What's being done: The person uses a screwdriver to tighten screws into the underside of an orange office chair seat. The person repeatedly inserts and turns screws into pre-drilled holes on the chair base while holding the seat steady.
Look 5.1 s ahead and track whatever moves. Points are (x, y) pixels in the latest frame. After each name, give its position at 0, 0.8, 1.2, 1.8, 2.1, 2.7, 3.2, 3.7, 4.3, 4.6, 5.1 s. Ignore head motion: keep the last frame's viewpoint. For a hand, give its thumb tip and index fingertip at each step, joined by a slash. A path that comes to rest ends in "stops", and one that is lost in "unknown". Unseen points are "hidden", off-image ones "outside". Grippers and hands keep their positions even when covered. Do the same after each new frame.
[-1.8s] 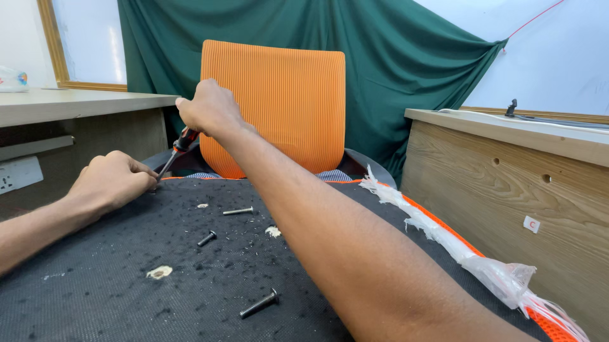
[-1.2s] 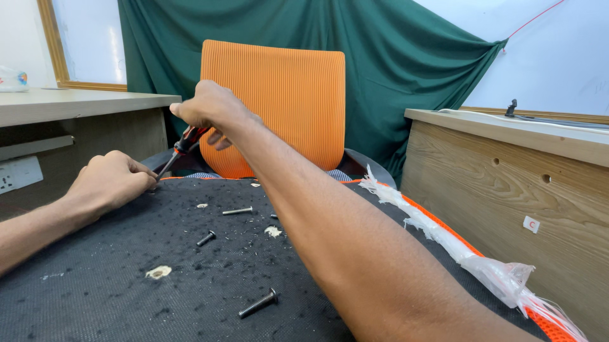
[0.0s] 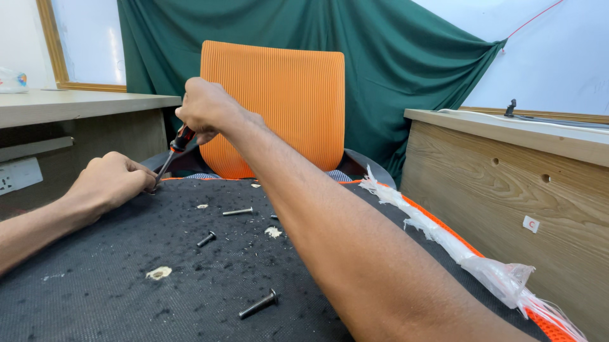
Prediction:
right hand: (183, 113)/(194, 125) (176, 104)/(199, 118) (162, 110)/(172, 118) (175, 104)/(202, 117) (169, 111)/(175, 120) (165, 109)/(200, 126) (157, 100)/(192, 104) (167, 104)/(196, 103) (167, 104)/(170, 107) (171, 104)/(190, 104) (180, 107)/(205, 105)

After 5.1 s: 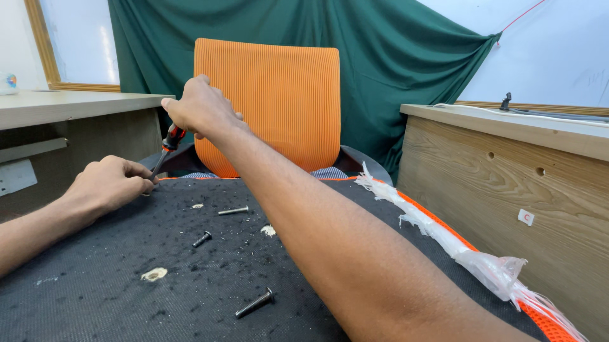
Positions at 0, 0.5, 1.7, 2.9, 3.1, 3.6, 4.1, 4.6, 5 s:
left hand: (146, 188)/(150, 180) (145, 190)/(150, 181) (158, 173)/(156, 165) (162, 167)/(160, 160) (164, 167)/(153, 163) (166, 163)/(162, 159) (170, 164)/(155, 162) (154, 166)/(154, 162) (166, 167)/(149, 167)
right hand: (171, 105)/(197, 102) (158, 100)/(187, 119) (156, 88)/(191, 91) (161, 96)/(173, 89) (164, 102)/(167, 94) (180, 106)/(182, 108) (162, 101)/(186, 81) (152, 100)/(176, 78) (158, 107)/(173, 79)

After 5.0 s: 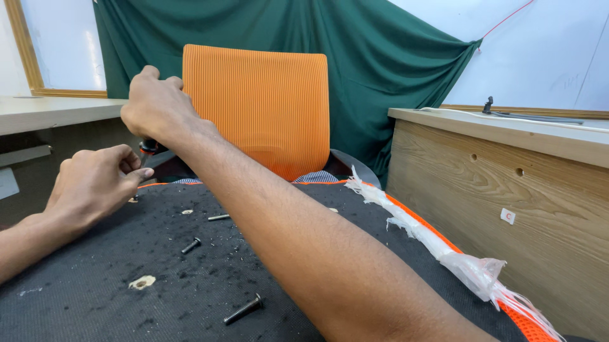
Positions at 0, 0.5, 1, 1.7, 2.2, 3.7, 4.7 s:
red and black screwdriver: (149, 145) (149, 142) (151, 142) (145, 142) (137, 147) (145, 151) (150, 147)
left hand: (151, 174)/(133, 175) (148, 173)/(141, 166) (143, 174)/(140, 171) (150, 176)/(136, 179) (153, 182)/(125, 187) (154, 182)/(128, 191) (149, 185)/(134, 187)
right hand: (142, 113)/(158, 85) (146, 112)/(150, 109) (150, 110)/(153, 104) (133, 103)/(142, 96) (119, 99)/(118, 83) (118, 91)/(150, 87) (147, 110)/(164, 98)

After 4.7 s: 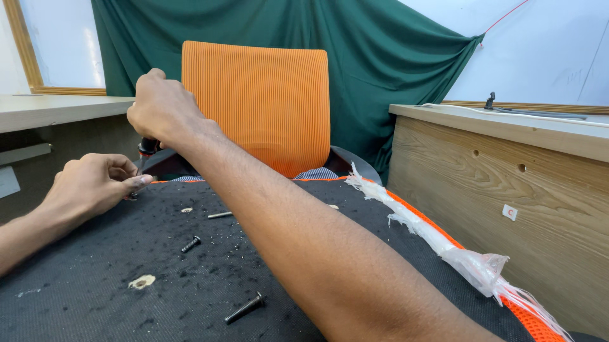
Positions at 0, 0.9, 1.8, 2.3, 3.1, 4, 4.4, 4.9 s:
left hand: (148, 184)/(132, 185) (154, 183)/(127, 189) (151, 184)/(130, 191) (141, 181)/(130, 169) (137, 190)/(139, 181) (141, 187)/(134, 179) (140, 181)/(132, 181) (140, 178)/(131, 185)
right hand: (145, 108)/(162, 95) (145, 122)/(147, 107) (140, 108)/(143, 94) (109, 101)/(139, 91) (120, 88)/(152, 97) (128, 99)/(132, 100) (148, 101)/(153, 111) (133, 104)/(131, 110)

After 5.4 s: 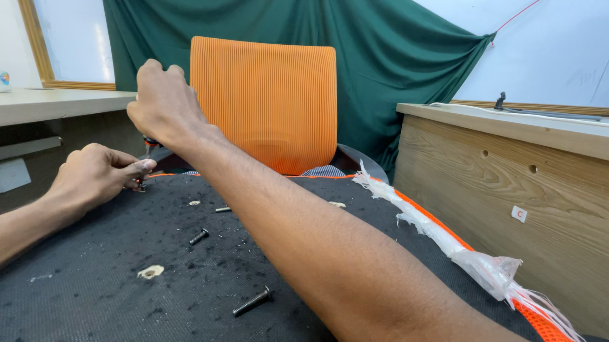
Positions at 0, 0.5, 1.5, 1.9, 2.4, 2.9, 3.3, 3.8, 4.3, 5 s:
red and black screwdriver: (150, 142) (157, 137) (160, 137) (163, 137) (164, 137) (161, 139) (167, 133) (153, 140) stops
left hand: (154, 168)/(141, 175) (154, 167)/(139, 179) (151, 158)/(144, 179) (152, 157)/(139, 181) (132, 173)/(134, 174) (118, 182)/(139, 177) (132, 187)/(131, 182) (128, 185)/(135, 183) (107, 188)/(134, 180) (110, 182)/(136, 178)
right hand: (144, 99)/(153, 82) (144, 75)/(179, 75) (153, 85)/(176, 105) (166, 97)/(165, 117) (165, 104)/(168, 116) (156, 104)/(170, 117) (169, 94)/(179, 111) (127, 101)/(160, 104) (126, 90)/(159, 98) (137, 88)/(164, 100)

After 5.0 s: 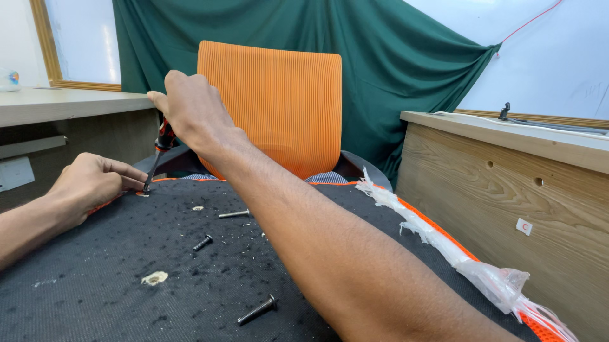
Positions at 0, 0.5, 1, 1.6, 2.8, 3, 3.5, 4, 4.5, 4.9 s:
left hand: (118, 185)/(143, 181) (121, 179)/(142, 182) (119, 182)/(142, 183) (118, 184)/(142, 185) (118, 191)/(141, 185) (116, 191)/(140, 187) (152, 187)/(153, 179) (158, 184)/(142, 177) (151, 178)/(150, 171) (156, 183)/(142, 177)
right hand: (149, 94)/(174, 106) (145, 95)/(170, 102) (147, 103)/(169, 96) (147, 96)/(149, 109) (165, 109)/(166, 103) (151, 96)/(167, 101) (151, 100)/(170, 94) (143, 98)/(170, 87) (152, 101)/(171, 98) (160, 99)/(168, 83)

